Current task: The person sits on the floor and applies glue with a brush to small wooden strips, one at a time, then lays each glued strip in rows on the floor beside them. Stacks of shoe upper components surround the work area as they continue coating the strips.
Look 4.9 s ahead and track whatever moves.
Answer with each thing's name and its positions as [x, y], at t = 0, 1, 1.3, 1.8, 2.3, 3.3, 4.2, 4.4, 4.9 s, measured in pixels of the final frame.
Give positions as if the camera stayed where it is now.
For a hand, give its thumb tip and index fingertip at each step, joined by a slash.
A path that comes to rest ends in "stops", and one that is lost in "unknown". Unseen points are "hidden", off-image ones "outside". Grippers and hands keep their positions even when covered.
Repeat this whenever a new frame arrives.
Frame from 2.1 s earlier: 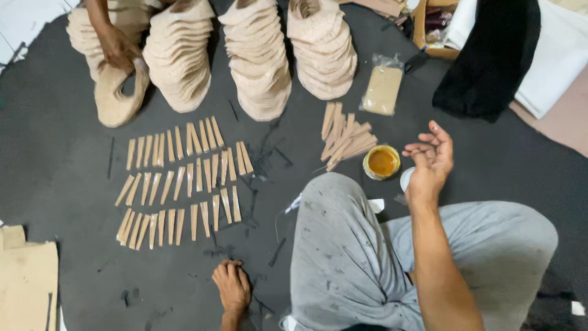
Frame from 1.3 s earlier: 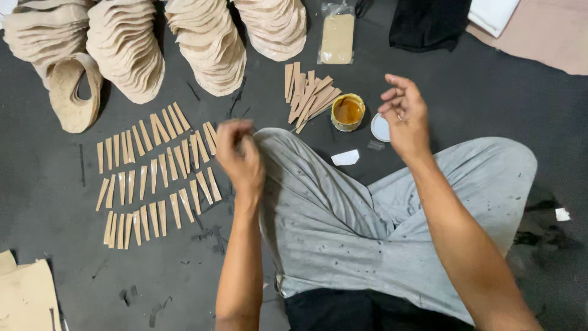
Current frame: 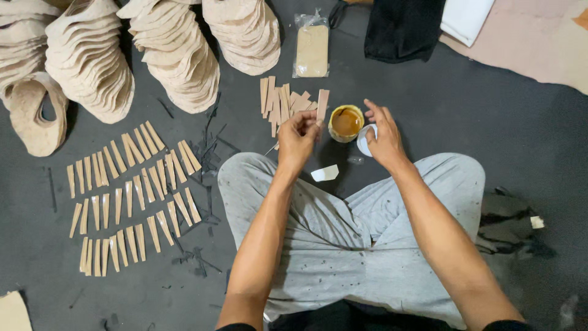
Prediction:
tapered tan strip: [322, 106] [315, 112] [322, 111] [326, 115] [336, 120] [343, 122] [329, 115] [324, 113] [329, 116]
left hand: [320, 123]/[319, 115] [323, 118]/[320, 101] [313, 119]/[329, 106] [323, 119]/[320, 102] [332, 124]/[334, 115] [333, 123]/[337, 110] [323, 116]/[323, 105] [319, 114]/[317, 102] [324, 117]/[323, 103]
right hand: [369, 129]/[365, 99] [361, 131]/[350, 124] [370, 134]/[358, 129] [370, 137]/[357, 129] [374, 135]/[355, 120] [370, 137]/[347, 126] [364, 132]/[341, 129] [365, 131]/[341, 131] [369, 136]/[338, 135]

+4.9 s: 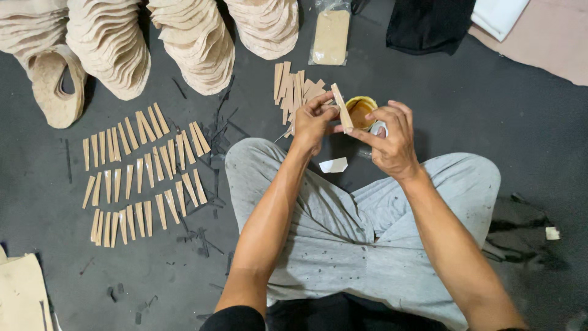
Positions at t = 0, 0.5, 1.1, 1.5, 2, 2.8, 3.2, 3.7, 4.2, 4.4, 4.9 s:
tapered tan strip: [342, 108] [360, 131] [203, 117] [210, 132] stops
tapered tan strip: hidden hidden hidden hidden hidden hidden [310, 67] [344, 123] [360, 133] [355, 126] [360, 131]
left hand: [336, 108]/[337, 93] [355, 126]/[363, 110] [200, 114]/[199, 109] [204, 126]/[203, 123] [251, 85]/[252, 78] [292, 76]/[292, 81] [311, 78]/[306, 76] [342, 132]/[343, 117] [356, 141]/[357, 117] stops
right hand: [382, 131]/[349, 128] [394, 123]/[366, 107] [400, 122]/[382, 92] [399, 120]/[383, 91] [388, 123]/[374, 94] [380, 130]/[366, 104] [377, 132]/[362, 121] [390, 131]/[374, 128] [385, 131]/[367, 108] [384, 133]/[361, 119] [385, 132]/[361, 112]

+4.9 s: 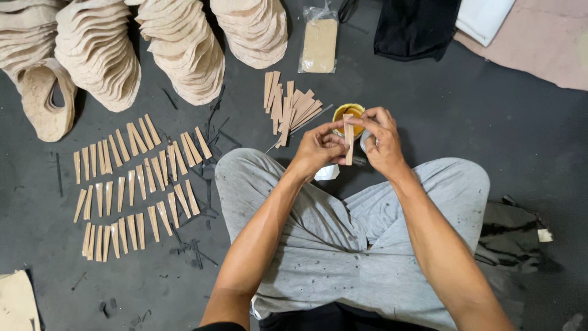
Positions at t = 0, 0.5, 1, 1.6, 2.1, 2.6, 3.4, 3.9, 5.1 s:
tapered tan strip: [349, 139] [337, 126] [336, 126] [324, 120] [344, 136] [344, 136] [281, 97] [206, 136] [210, 138]
left hand: [345, 147]/[345, 123] [330, 132]/[332, 114] [329, 128]/[332, 116] [320, 123]/[320, 111] [337, 136]/[342, 121] [337, 136]/[343, 122] [277, 101]/[276, 91] [204, 134]/[203, 133] [288, 110]/[286, 108]
right hand: [374, 140]/[349, 120] [363, 142]/[343, 139] [360, 140]/[337, 138] [361, 149]/[338, 145] [373, 132]/[347, 119] [379, 134]/[353, 113] [367, 139]/[342, 135] [375, 135]/[353, 114] [374, 132]/[360, 110]

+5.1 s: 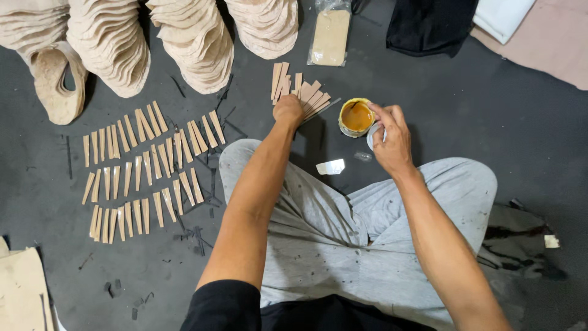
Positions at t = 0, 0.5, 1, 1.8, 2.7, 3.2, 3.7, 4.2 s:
tapered tan strip: hidden hidden [312, 87] [334, 107] [342, 123] [356, 139] [349, 132] [344, 127]
left hand: [297, 103]/[294, 100] [297, 98]/[291, 98] [317, 93]/[310, 88] [332, 122]/[334, 115] [339, 136]/[338, 112] [350, 151]/[354, 120] [346, 145]/[347, 122] [335, 130]/[340, 119]
right hand: [382, 128]/[369, 105] [380, 126]/[368, 104] [381, 124]/[372, 102] [374, 123]/[366, 100] [379, 135]/[371, 133] [375, 136]/[355, 113] [374, 139]/[351, 125] [368, 142]/[346, 141]

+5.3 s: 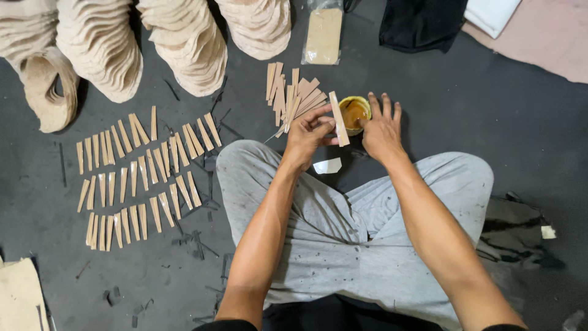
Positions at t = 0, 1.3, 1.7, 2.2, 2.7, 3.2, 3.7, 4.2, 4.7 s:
tapered tan strip: [339, 119] [328, 115] [343, 127] [242, 93] [216, 123] [213, 116] [217, 126] stops
left hand: [332, 122]/[333, 108] [324, 120]/[324, 106] [336, 128]/[341, 112] [240, 103]/[239, 89] [220, 122]/[217, 118] [217, 117]/[216, 121] [215, 89]/[208, 78] [301, 96]/[294, 89] [307, 88]/[297, 82]
right hand: [368, 132]/[359, 123] [361, 138]/[338, 136] [369, 126]/[345, 121] [392, 123]/[374, 95] [385, 123]/[368, 97] [383, 122]/[368, 98] [382, 121]/[369, 96] [378, 122]/[365, 100] [374, 121]/[361, 100]

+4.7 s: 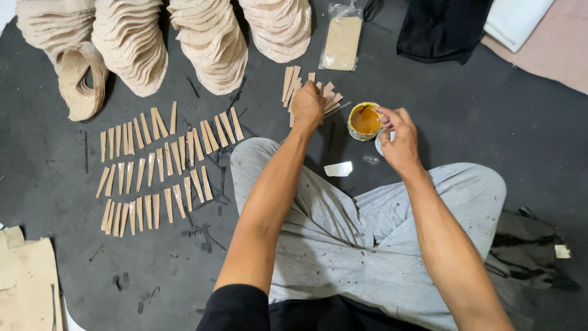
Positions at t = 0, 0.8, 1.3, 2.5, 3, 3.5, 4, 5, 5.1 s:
tapered tan strip: hidden [351, 127] [353, 127] [339, 116] [350, 123] [360, 139] [355, 128] [344, 119] [351, 125]
left hand: [323, 93]/[314, 87] [345, 131]/[349, 121] [348, 132]/[350, 115] [334, 121]/[332, 105] [344, 129]/[343, 111] [356, 144]/[359, 122] [345, 131]/[349, 113] [338, 123]/[338, 107] [342, 126]/[345, 109]
right hand: [387, 129]/[376, 107] [379, 138]/[367, 130] [389, 135]/[372, 120] [388, 136]/[367, 123] [384, 136]/[378, 130] [385, 137]/[362, 116] [379, 144]/[356, 136] [376, 144]/[352, 137] [376, 137]/[353, 131]

